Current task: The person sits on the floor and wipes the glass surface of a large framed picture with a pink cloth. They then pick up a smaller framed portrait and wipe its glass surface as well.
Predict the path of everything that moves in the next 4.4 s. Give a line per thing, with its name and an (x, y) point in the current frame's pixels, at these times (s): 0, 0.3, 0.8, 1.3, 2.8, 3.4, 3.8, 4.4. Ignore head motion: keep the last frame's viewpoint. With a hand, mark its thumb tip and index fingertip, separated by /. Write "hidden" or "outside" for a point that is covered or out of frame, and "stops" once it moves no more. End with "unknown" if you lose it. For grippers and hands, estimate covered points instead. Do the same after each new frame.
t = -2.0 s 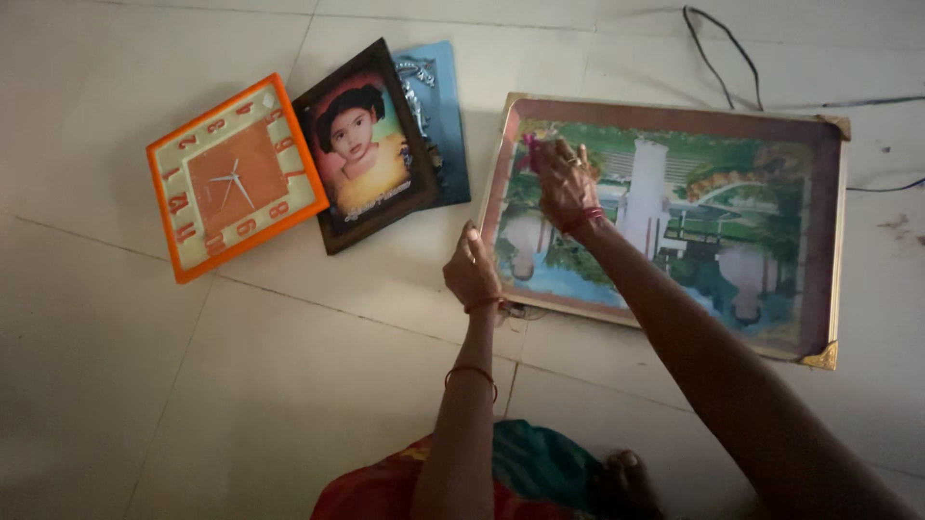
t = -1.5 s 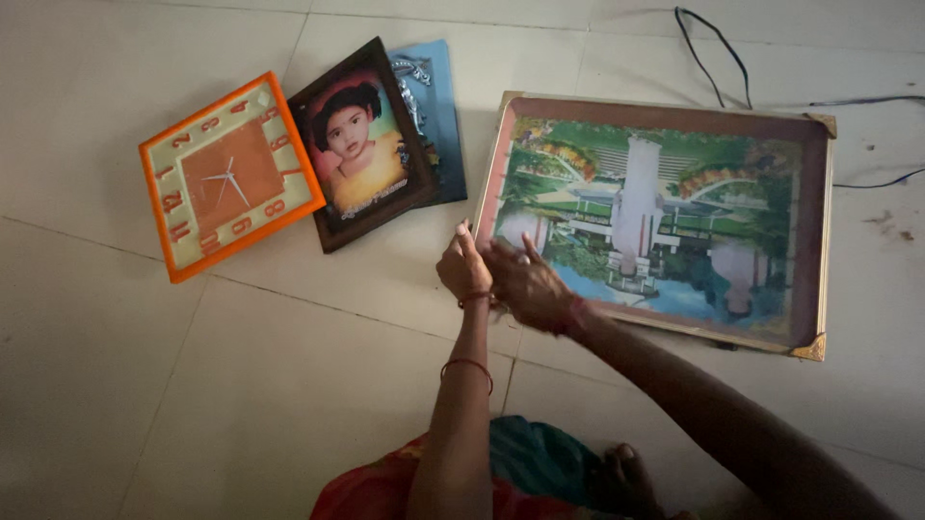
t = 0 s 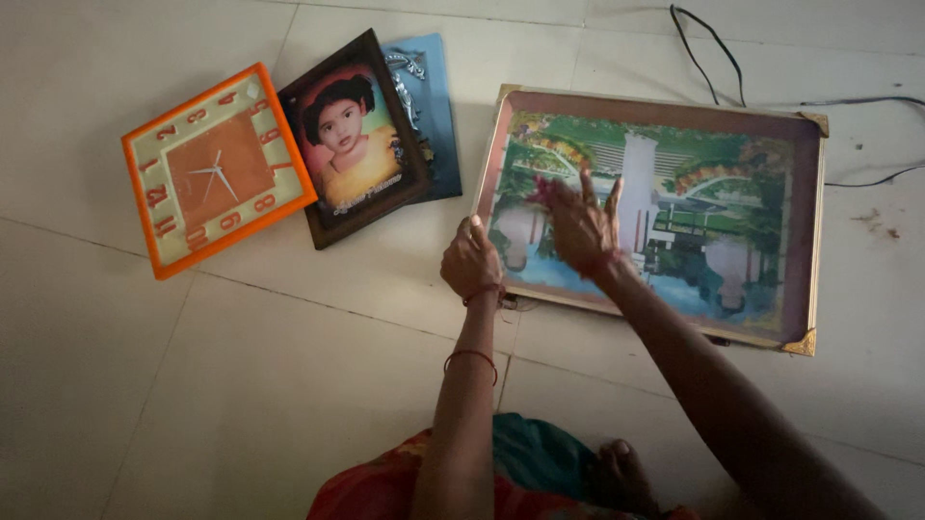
large pink cloth: (546, 192) (525, 226) (521, 182) (662, 118) (542, 129) (535, 114) (491, 160) (513, 263)
left hand: (473, 215)/(472, 218) (473, 215)/(472, 218) (472, 218)/(470, 224) (473, 222)/(468, 233) (475, 222)/(467, 237) (476, 224)/(469, 238) (478, 222)/(467, 229) (474, 226)/(467, 221)
right hand: (555, 217)/(538, 180) (545, 258)/(525, 221) (532, 212)/(519, 183) (668, 160)/(652, 111) (552, 142)/(529, 135) (554, 137)/(533, 121) (498, 172)/(478, 171) (509, 303)/(492, 282)

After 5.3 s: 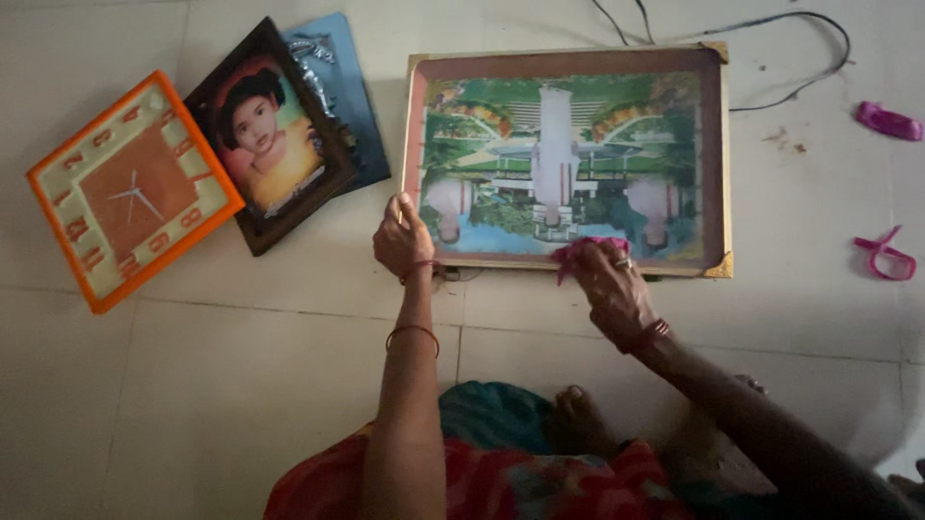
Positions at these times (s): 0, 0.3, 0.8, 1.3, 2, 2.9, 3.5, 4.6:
large pink cloth: (585, 253) (662, 248) (674, 151) (681, 200) (682, 169) (681, 86) (682, 224) (668, 142)
right hand: (604, 279)/(571, 258) (668, 280)/(645, 253) (672, 164)/(656, 159) (694, 216)/(669, 210) (688, 194)/(670, 181) (663, 103)/(659, 92) (700, 242)/(663, 224) (668, 158)/(641, 147)

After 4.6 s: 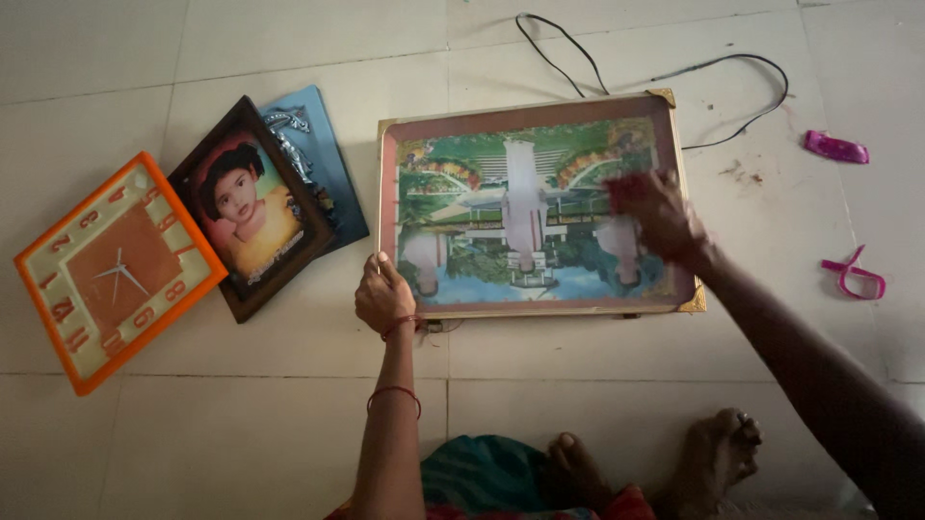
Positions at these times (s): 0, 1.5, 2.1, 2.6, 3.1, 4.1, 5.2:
large pink cloth: (630, 192) (607, 113) (521, 118) (402, 129) (419, 177) (427, 132) (389, 153)
right hand: (632, 206)/(606, 197) (605, 135)/(597, 122) (531, 147)/(520, 135) (429, 161)/(413, 143) (444, 192)/(408, 188) (448, 154)/(431, 150) (404, 159)/(384, 149)

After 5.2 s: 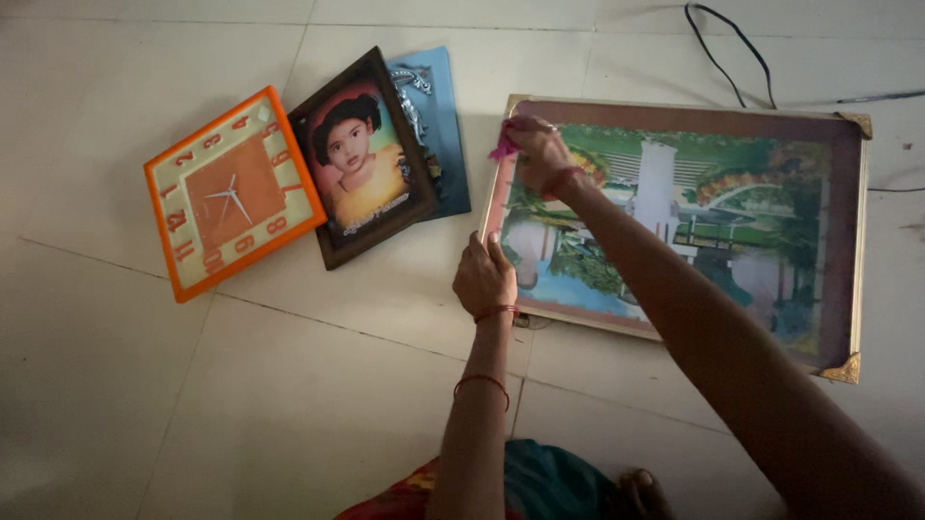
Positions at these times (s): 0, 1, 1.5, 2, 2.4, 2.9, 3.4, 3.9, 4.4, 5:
large pink cloth: (507, 140) (491, 197) (578, 148) (504, 131) (486, 212) (520, 102) (623, 103) (616, 106) (732, 106) (808, 164)
left hand: (492, 234)/(479, 236) (490, 235)/(471, 227) (491, 235)/(472, 227) (489, 236)/(463, 225) (492, 237)/(454, 223) (494, 237)/(457, 223) (488, 238)/(464, 229) (489, 239)/(477, 236) (490, 243)/(476, 239) (490, 240)/(482, 246)
right hand: (521, 148)/(503, 135) (505, 219)/(482, 212) (605, 155)/(595, 145) (510, 166)/(490, 150) (499, 254)/(479, 237) (526, 139)/(514, 105) (620, 143)/(613, 103) (600, 167)/(607, 118) (707, 153)/(718, 109) (770, 214)/(787, 171)

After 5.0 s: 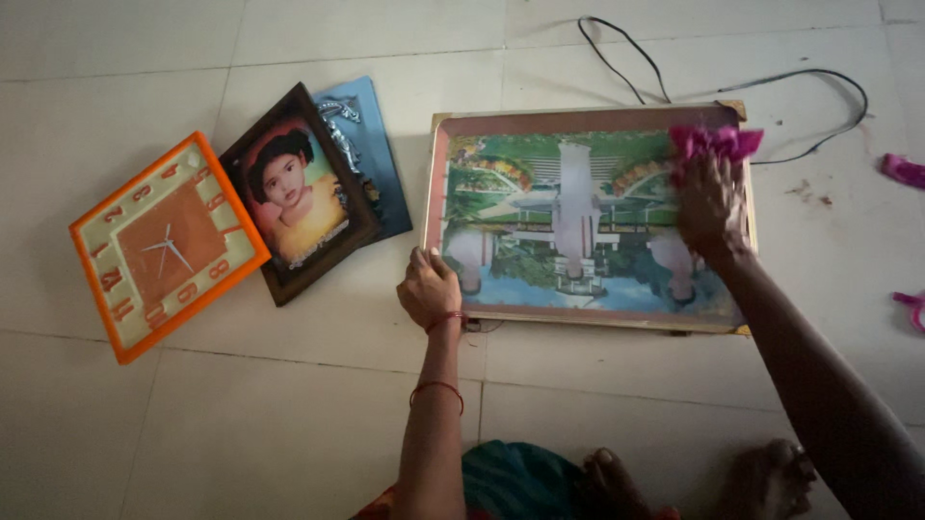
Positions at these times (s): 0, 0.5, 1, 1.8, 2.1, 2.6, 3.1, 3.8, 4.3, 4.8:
large gold-edged framed picture: (590, 220) (593, 209) (592, 205) (592, 205) (592, 207) (598, 218) (598, 220) (595, 197) stops
large pink cloth: (714, 146) (703, 215) (696, 196) (668, 174) (662, 165) (617, 289) (622, 280) (634, 254) stops
dark-framed child portrait: (295, 194) (295, 194) (295, 194) (295, 194) (295, 194) (295, 194) (295, 194) (295, 194) (274, 199) (300, 184)
left hand: (431, 248)/(424, 254) (432, 247)/(423, 250) (432, 246)/(424, 252) (434, 245)/(425, 249) (432, 246)/(425, 252) (437, 243)/(427, 245) (448, 229)/(434, 225) (342, 251)/(354, 247) (332, 230)/(335, 233) (355, 218)/(361, 212)
right hand: (688, 195)/(697, 154) (727, 211)/(719, 204) (690, 204)/(693, 186) (676, 184)/(664, 182) (670, 167)/(656, 167) (599, 333)/(605, 283) (620, 306)/(607, 273) (627, 278)/(636, 243) stops

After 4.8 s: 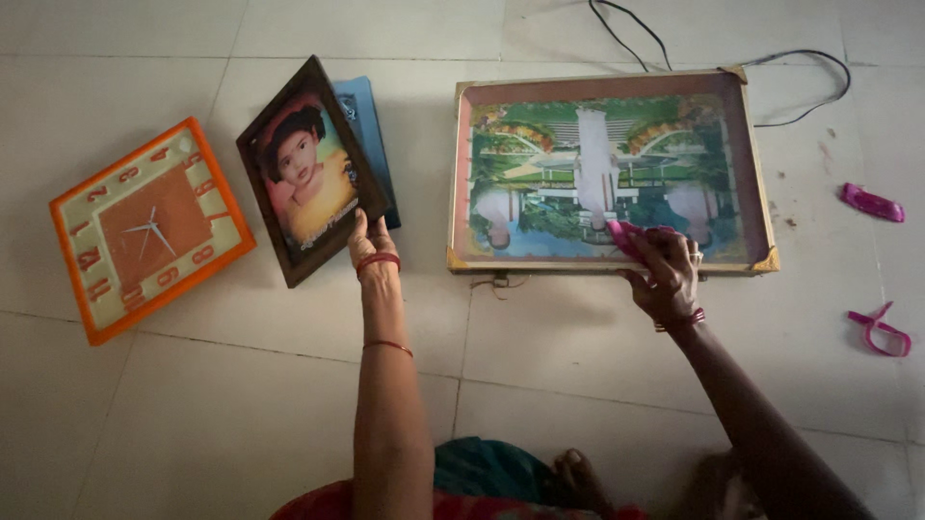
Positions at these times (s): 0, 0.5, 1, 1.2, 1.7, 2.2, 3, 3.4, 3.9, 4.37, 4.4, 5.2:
large pink cloth: (637, 238) (649, 256) (632, 310) (632, 310) (637, 299) (699, 202) (722, 179) (796, 241) stops
dark-framed child portrait: (311, 170) (317, 119) (293, 78) (291, 93) (285, 114) (337, 86) (346, 58) (402, 73) (536, 113) (595, 139) (598, 141) (552, 233)
small folded pink cloth: (873, 202) (873, 202) (873, 202) (873, 202) (873, 202) (873, 202) hidden hidden (675, 208) (662, 243) (666, 245) (693, 214)
left hand: (354, 214)/(359, 209) (371, 202)/(362, 196) (348, 200)/(318, 172) (346, 223)/(314, 191) (336, 252)/(308, 231) (372, 246)/(345, 219) (353, 250)/(334, 218) (410, 254)/(383, 220) (503, 269)/(488, 241) (442, 273)/(450, 225) (417, 265)/(434, 220) (480, 244)/(483, 251)
right hand: (621, 272)/(632, 237) (640, 250)/(652, 249) (681, 253)/(679, 231) (687, 237)/(681, 232) (633, 261)/(641, 258) (669, 158)/(670, 154) (814, 225)/(826, 215) (786, 265)/(789, 263) (682, 178)/(692, 185) (652, 207)/(642, 201) (657, 211)/(647, 203) (693, 180)/(694, 175)

